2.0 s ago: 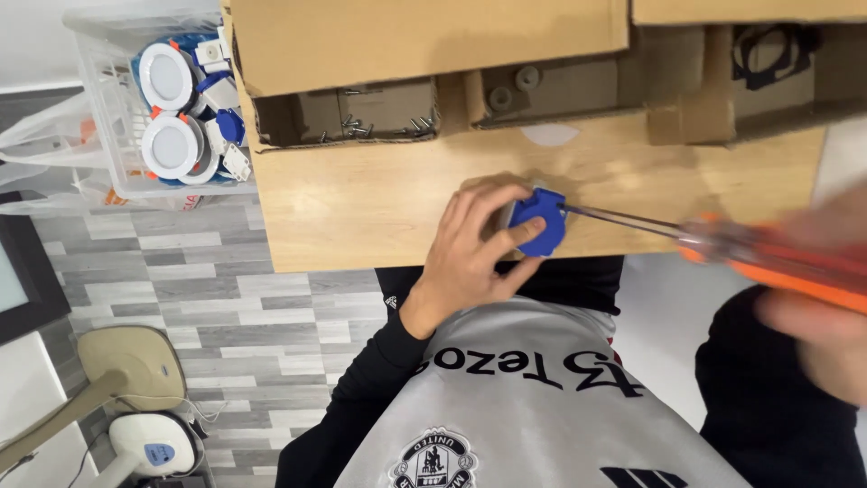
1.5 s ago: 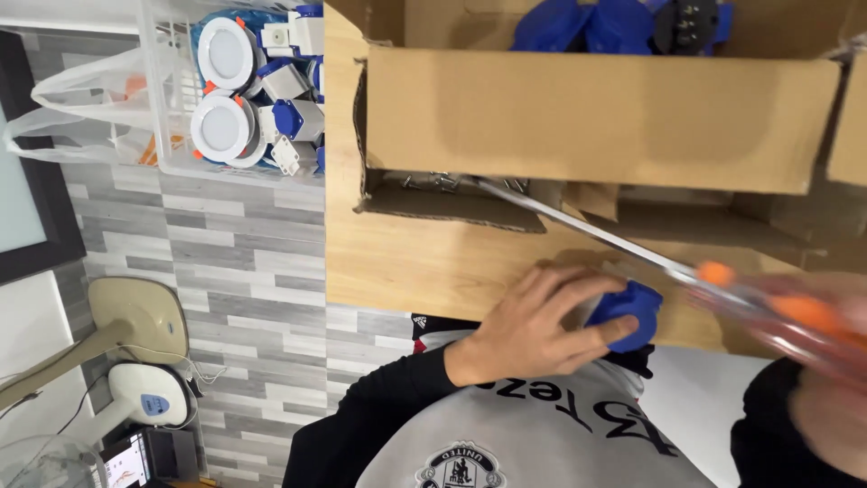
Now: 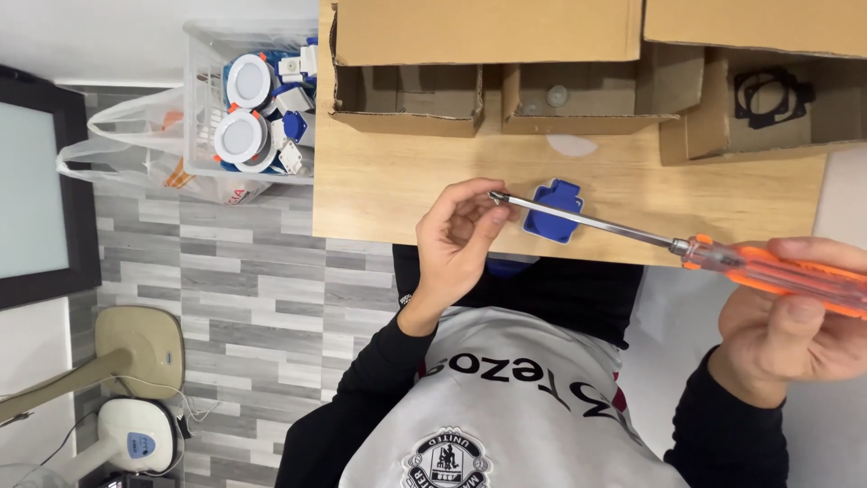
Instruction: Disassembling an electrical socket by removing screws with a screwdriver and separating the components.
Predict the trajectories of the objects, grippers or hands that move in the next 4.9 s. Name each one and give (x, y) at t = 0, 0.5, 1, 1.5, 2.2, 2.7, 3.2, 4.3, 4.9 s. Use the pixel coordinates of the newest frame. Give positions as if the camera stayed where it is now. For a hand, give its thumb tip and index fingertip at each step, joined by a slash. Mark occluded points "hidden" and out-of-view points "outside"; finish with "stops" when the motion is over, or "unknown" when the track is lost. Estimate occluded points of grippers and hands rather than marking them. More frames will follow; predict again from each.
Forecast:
orange-handled screwdriver: (698, 252) (706, 270) (700, 260) (735, 285) (706, 256) (694, 255) (691, 260) (692, 277) (683, 275)
blue and white electrical socket: (554, 211) (554, 211) (554, 211) (548, 217) (558, 233) stops
small metal screw: (494, 197) (501, 212) (511, 223) (550, 263) (591, 242) (591, 240) (590, 239) (594, 237) (591, 244)
left hand: (503, 213)/(500, 186) (502, 217)/(503, 204) (507, 223)/(509, 215) (537, 255)/(566, 214) (566, 266)/(570, 222) stops
right hand: (811, 296)/(827, 262) (816, 309)/outside (808, 296)/(841, 258) outside/(836, 248) (814, 297)/(789, 219) (692, 268)/(762, 255) (744, 298)/(728, 208) (820, 319)/(694, 286) (713, 273)/(723, 245)

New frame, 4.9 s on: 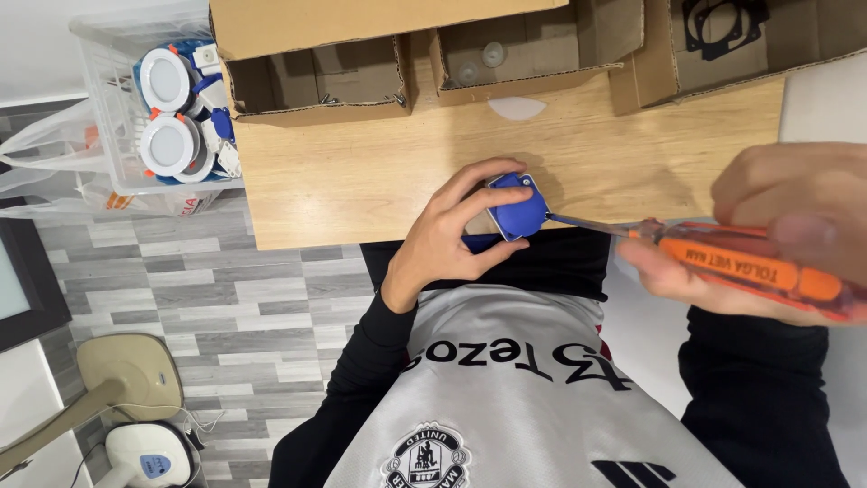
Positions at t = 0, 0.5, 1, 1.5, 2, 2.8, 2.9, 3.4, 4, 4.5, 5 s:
orange-handled screwdriver: (646, 236) (638, 239) (641, 232) (643, 228) (645, 227) (643, 217) (640, 218) (647, 250) (630, 221) (638, 230) (630, 229)
small metal screw: (547, 216) (548, 215) (549, 215) (553, 214) (556, 215) (564, 232) (561, 230) (561, 265) (559, 256) (571, 264) (573, 252)
left hand: (530, 239)/(529, 194) (531, 239)/(531, 194) (532, 240)/(531, 194) (531, 240)/(531, 191) (533, 239)/(533, 190) (535, 246)/(534, 196) (536, 249)/(535, 198) (532, 249)/(532, 201) (534, 253)/(534, 207) (538, 253)/(535, 206) (543, 251)/(529, 199)
right hand: (678, 230)/(685, 199) (772, 264)/(662, 248) (703, 213)/(718, 169) (756, 239)/(703, 220) (617, 246)/(720, 181) (624, 222)/(714, 150) (603, 212)/(699, 149) (694, 243)/(746, 173) (615, 188)/(688, 163) (614, 213)/(666, 200) (600, 199)/(726, 166)

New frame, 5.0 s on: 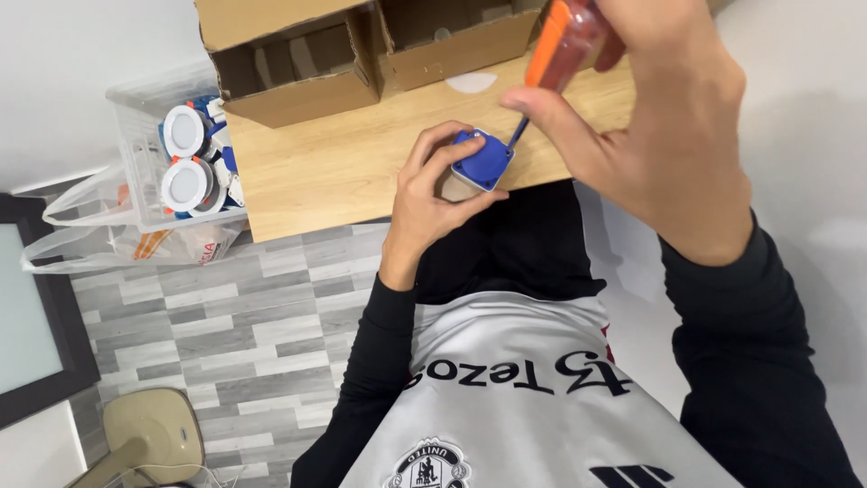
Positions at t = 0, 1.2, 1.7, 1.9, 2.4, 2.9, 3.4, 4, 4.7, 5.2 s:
orange-handled screwdriver: (535, 98) (503, 96) (402, 85) (411, 91) (513, 90) (607, 137) (603, 196) (606, 180) (676, 170) (684, 122)
blue and white electrical socket: (482, 160) (495, 151) (488, 147) stops
small metal screw: (508, 153) hidden hidden hidden hidden (509, 118) (509, 118) (509, 118) (509, 118) hidden
small metal screw: hidden hidden hidden hidden (342, 104) (415, 129) (430, 184) (428, 185) (474, 212) (520, 163)
left hand: (505, 193)/(479, 140) (456, 150)/(468, 117) (443, 136)/(458, 109) (446, 134)/(455, 104) (461, 155)/(438, 102) (381, 151)/(362, 123) (430, 183)/(429, 175) (426, 189)/(421, 181) (463, 208)/(458, 178) (478, 173)/(498, 117)
right hand: (507, 80)/(584, 5) (600, 86)/(566, 45) (468, 70)/(431, 66) (469, 104)/(435, 61) (565, 66)/(554, 94) (686, 132)/(690, 113) (685, 204)/(727, 184) (686, 173)/(718, 153) (783, 146)/(746, 132) (802, 97)/(783, 33)

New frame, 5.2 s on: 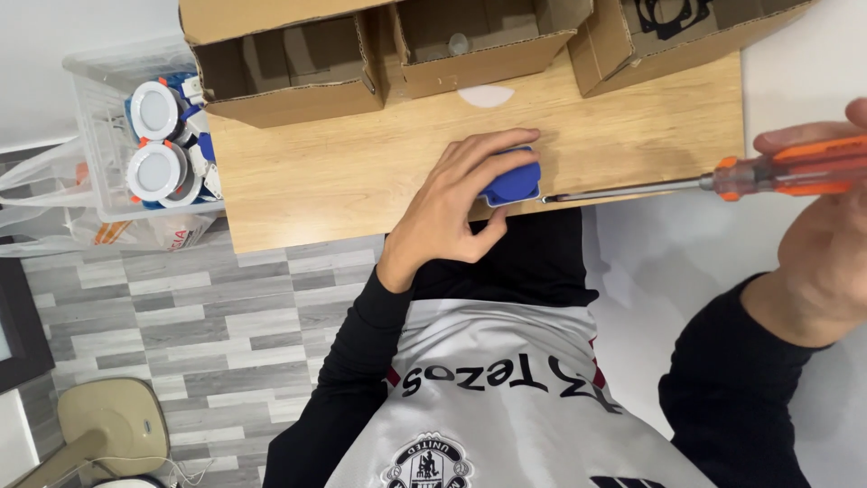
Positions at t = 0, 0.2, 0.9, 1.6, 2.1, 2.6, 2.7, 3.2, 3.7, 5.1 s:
orange-handled screwdriver: (729, 179) (717, 164) (655, 146) (657, 160) (658, 160) (664, 169) (658, 161) (658, 163) (657, 181) (643, 179)
small metal screw: (545, 199) (545, 191) (550, 190) (553, 192) (553, 194) (564, 193) stops
left hand: (502, 209)/(534, 157) (516, 213)/(533, 150) (527, 220)/(536, 152) stops
right hand: outside/(850, 101) outside/(844, 86) (640, 127)/(714, 77) (720, 156)/(856, 16) (628, 145)/(808, 49) (714, 179)/(831, 40) (697, 174)/(828, 30) (603, 161)/(800, 61) (725, 183)/(798, 103) (616, 186)/(746, 81)

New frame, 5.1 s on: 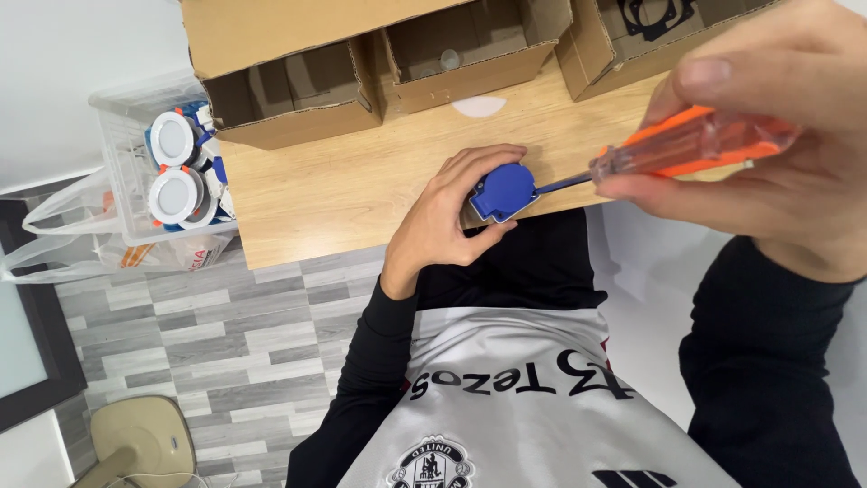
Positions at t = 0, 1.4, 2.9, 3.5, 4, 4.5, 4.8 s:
orange-handled screwdriver: (608, 169) (605, 164) (601, 183) (587, 158) (498, 114) (434, 82) (405, 67)
blue and white electrical socket: (503, 192) (501, 193) (501, 192) (501, 189) (503, 188) (513, 192) (521, 188)
left hand: (520, 223)/(521, 157) (518, 221)/(521, 158) (519, 221)/(521, 157) (525, 224)/(513, 153) (522, 213)/(505, 151) (510, 206)/(500, 146) (498, 181)/(496, 136)
right hand: (587, 179)/(689, 69) (560, 204)/(668, 65) (665, 203)/(657, 113) (593, 169)/(695, 64) unknown

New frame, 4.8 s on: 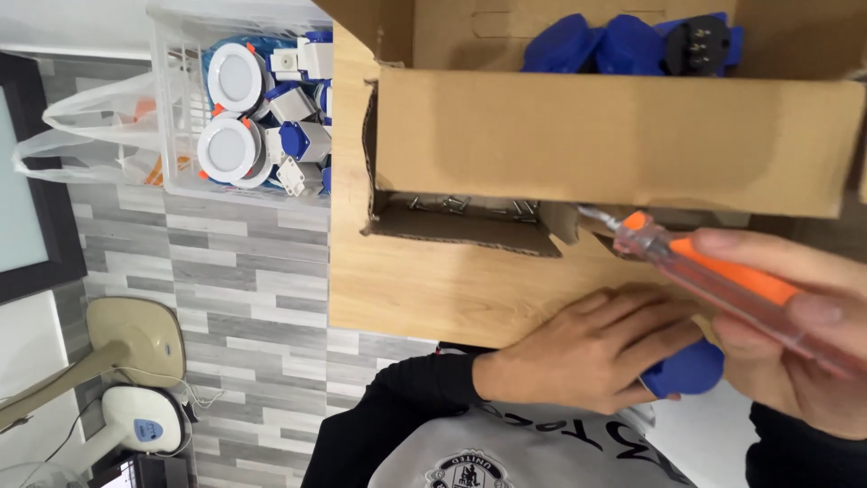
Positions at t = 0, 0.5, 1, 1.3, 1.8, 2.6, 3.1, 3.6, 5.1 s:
orange-handled screwdriver: (637, 236) (611, 251) (678, 266) (709, 287) (817, 423) (768, 428) (781, 416) (779, 417) outside
blue and white electrical socket: (684, 369) (679, 365) (684, 344) (673, 339) (673, 339) (673, 339) (673, 339) (673, 339) (661, 360)
small metal screw: hidden hidden hidden (501, 177) (565, 312) (586, 383) (581, 375) (586, 384) outside
left hand: (676, 376)/(694, 324) (650, 322)/(687, 312) (679, 361)/(691, 302) (689, 422)/(683, 328) (566, 389)/(549, 349) (596, 398)/(602, 393) (587, 401)/(588, 403) (596, 415)/(596, 418) (670, 407)/(707, 375)
right hand: (739, 316)/(756, 278) (690, 314)/(665, 258) (802, 338)/(773, 274) (824, 374)/outside outside outside outside outside outside

